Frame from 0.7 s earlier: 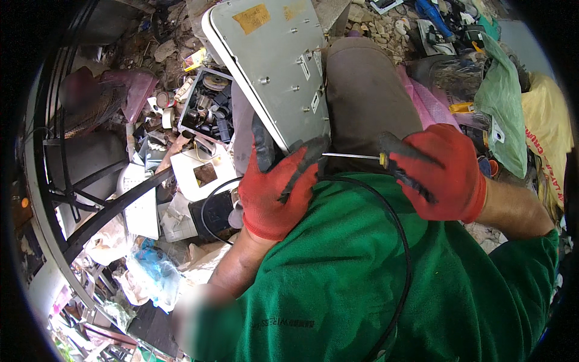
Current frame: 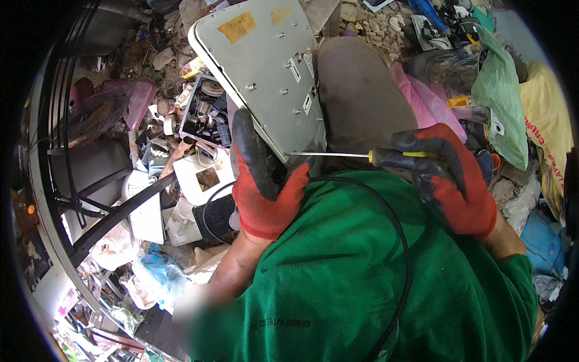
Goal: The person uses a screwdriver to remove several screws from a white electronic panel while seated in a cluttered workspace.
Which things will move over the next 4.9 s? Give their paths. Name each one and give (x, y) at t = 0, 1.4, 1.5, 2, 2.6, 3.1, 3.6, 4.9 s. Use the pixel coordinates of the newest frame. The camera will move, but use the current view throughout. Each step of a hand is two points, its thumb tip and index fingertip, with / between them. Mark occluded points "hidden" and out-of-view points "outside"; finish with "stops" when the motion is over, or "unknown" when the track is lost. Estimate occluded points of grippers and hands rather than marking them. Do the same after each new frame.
white electronic panel: (267, 80) (263, 83) (263, 83) (260, 85) (262, 87) (256, 91) (258, 92) (262, 90)
screwdriver with black and yellow handle: (376, 157) (370, 157) (368, 160) (362, 157) (362, 157) (360, 159) (359, 159) (354, 155)
right hand: (430, 180)/(415, 140) (419, 172)/(404, 141) (419, 168)/(402, 136) (408, 182)/(396, 149) (422, 172)/(404, 132) (413, 185)/(399, 141) (416, 188)/(397, 145) (407, 189)/(389, 145)

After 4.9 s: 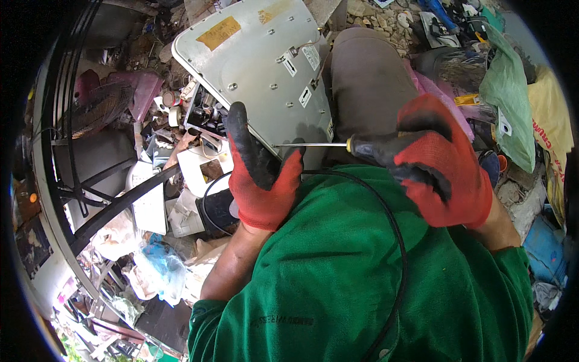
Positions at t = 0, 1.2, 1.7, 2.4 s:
white electronic panel: (260, 77) (260, 63) stops
screwdriver with black and yellow handle: (355, 146) (359, 143) (391, 99) (375, 104)
left hand: (300, 154)/(240, 110) (281, 163)/(276, 141) (289, 155)/(286, 141) (42, 214)/(35, 210)
right hand: (410, 183)/(391, 136) (416, 171)/(397, 149) (422, 117)/(419, 109) (404, 123)/(396, 103)

